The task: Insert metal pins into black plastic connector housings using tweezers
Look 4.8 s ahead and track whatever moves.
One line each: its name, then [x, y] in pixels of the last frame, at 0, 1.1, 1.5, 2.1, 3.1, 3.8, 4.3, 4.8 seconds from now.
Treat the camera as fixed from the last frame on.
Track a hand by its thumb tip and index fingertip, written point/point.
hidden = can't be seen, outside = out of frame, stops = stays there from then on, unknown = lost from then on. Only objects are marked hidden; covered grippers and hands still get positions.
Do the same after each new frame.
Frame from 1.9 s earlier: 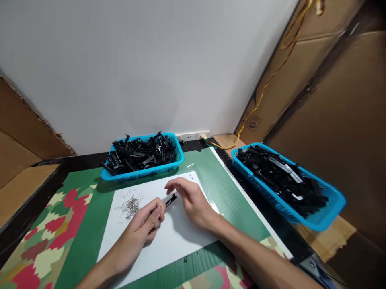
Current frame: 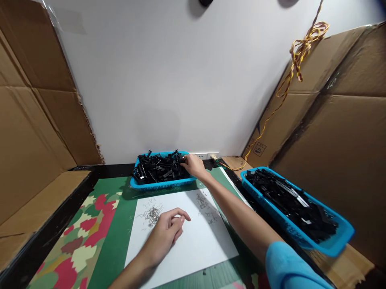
black plastic connector housing: hidden [181, 213] [182, 217] [178, 216] [177, 220] [175, 215] [176, 214] [180, 206]
left hand: [187, 215]/[190, 221] [181, 209]/[180, 202] [183, 213]/[185, 216] [182, 211]/[183, 212] [187, 215]/[187, 224] [182, 210]/[183, 217] [182, 208]/[186, 214] [179, 209]/[173, 190]
right hand: [182, 164]/[183, 163] [187, 208]/[186, 210] [198, 205]/[198, 207] [198, 213]/[200, 215] [189, 216]/[188, 216] [194, 215]/[191, 216] [186, 210]/[187, 214] [190, 217]/[186, 221]

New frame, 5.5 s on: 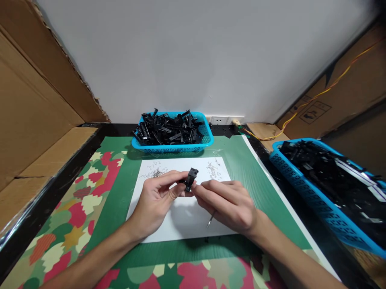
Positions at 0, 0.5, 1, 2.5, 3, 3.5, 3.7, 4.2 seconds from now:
black plastic connector housing: [191, 180] [190, 176] [190, 175] [186, 183] [185, 188] stops
thin metal tool: [211, 218] [216, 212] [213, 201] hidden hidden hidden hidden hidden
left hand: [188, 183]/[194, 176] [186, 182]/[192, 174] [184, 174]/[196, 176] [183, 188]/[186, 187] [185, 190]/[186, 193] [185, 191]/[187, 193] [185, 191]/[187, 194] [185, 191]/[185, 196]
right hand: [201, 195]/[188, 190] [204, 187]/[189, 189] [200, 185]/[193, 180] [203, 179]/[191, 177] [191, 176]/[190, 182] [190, 179]/[187, 187] [190, 179]/[188, 189] [188, 179]/[191, 195]

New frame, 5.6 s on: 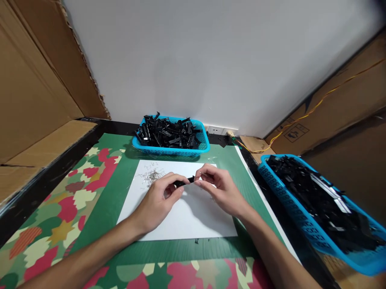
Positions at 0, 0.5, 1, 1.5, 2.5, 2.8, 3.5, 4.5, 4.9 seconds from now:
black plastic connector housing: [184, 181] [142, 156] [137, 155] [146, 158] [166, 165] [172, 166] [166, 164] [189, 185] [189, 186]
thin metal tool: hidden [188, 182] [167, 166] [173, 168] [189, 172] [194, 173] hidden [200, 172] [202, 172]
left hand: [185, 186]/[191, 182] [148, 154]/[145, 148] [143, 153]/[148, 152] [148, 159]/[156, 163] [176, 174]/[176, 171] [180, 175]/[183, 171] [177, 172]/[177, 174] [187, 193]/[186, 197] [187, 193]/[186, 197]
right hand: [196, 179]/[196, 181] [192, 182]/[186, 183] [166, 171]/[165, 170] [172, 173]/[171, 177] [177, 173]/[176, 180] [180, 172]/[179, 177] [181, 175]/[178, 178] [199, 181]/[197, 184] [201, 181]/[200, 185]

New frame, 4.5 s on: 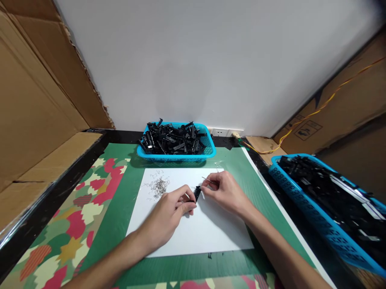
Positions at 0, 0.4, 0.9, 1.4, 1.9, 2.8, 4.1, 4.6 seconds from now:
black plastic connector housing: [197, 194] [197, 195] [197, 196] [196, 195] [197, 194] [195, 193] [193, 192] outside
left hand: [196, 203]/[194, 207] [195, 203]/[195, 207] [195, 203]/[195, 208] [193, 201]/[194, 206] [192, 201]/[193, 206] [192, 199]/[192, 204] [183, 183]/[186, 185] [173, 176]/[172, 175]
right hand: [207, 188]/[205, 192] [209, 188]/[208, 192] [205, 188]/[210, 196] [205, 188]/[210, 195] [204, 187]/[207, 195] [199, 175]/[195, 181] [203, 189]/[199, 186] outside

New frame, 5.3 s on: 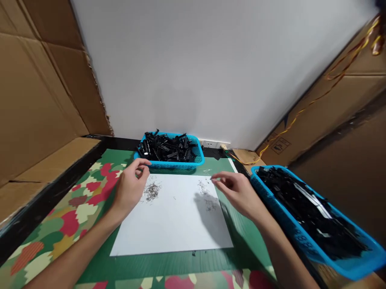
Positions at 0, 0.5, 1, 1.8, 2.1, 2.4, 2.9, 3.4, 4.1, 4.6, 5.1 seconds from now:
black plastic connector housing: hidden hidden [192, 152] [160, 175] [162, 180] [167, 189] [168, 188] [169, 192] stops
thin metal tool: hidden hidden [189, 151] [178, 191] [181, 191] [185, 184] [183, 188] [181, 196] [179, 208] [178, 215] [178, 216]
left hand: [149, 167]/[150, 164] [151, 171]/[155, 172] [155, 170]/[160, 169] [162, 170]/[164, 171] [162, 169]/[164, 177] [176, 180]/[175, 188] [177, 185]/[175, 192] [179, 185]/[176, 196] [173, 183]/[175, 198] stops
right hand: [215, 179]/[212, 183] [178, 156]/[181, 157] [187, 149]/[186, 152] [177, 195]/[175, 196] [180, 195]/[179, 197] [184, 186]/[182, 188] [182, 188]/[179, 187] [184, 193]/[179, 195] [179, 203]/[172, 205] stops

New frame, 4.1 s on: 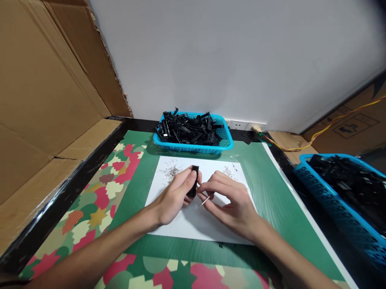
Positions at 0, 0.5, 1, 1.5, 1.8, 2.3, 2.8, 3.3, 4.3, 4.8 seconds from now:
black plastic connector housing: [194, 181] [194, 182] [194, 181] [195, 181] [195, 182] [194, 183] [195, 184] [204, 183] [206, 183] [203, 184]
thin metal tool: [206, 200] [205, 207] [205, 207] [205, 208] [203, 208] [206, 207] [208, 203] hidden hidden hidden
left hand: [198, 170]/[200, 186] [198, 171]/[199, 186] [199, 172]/[197, 187] [200, 172]/[197, 187] [201, 174]/[197, 187] [200, 172]/[200, 187] [200, 171]/[205, 184] [196, 172]/[205, 173] [200, 189]/[201, 189] [201, 189]/[200, 192]
right hand: [206, 194]/[198, 196] [204, 194]/[195, 196] [204, 194]/[196, 196] [205, 194]/[197, 196] [205, 194]/[198, 198] [207, 191]/[197, 197] [208, 190]/[195, 189] [215, 182]/[203, 181] [213, 172]/[213, 173] [207, 175]/[208, 179]

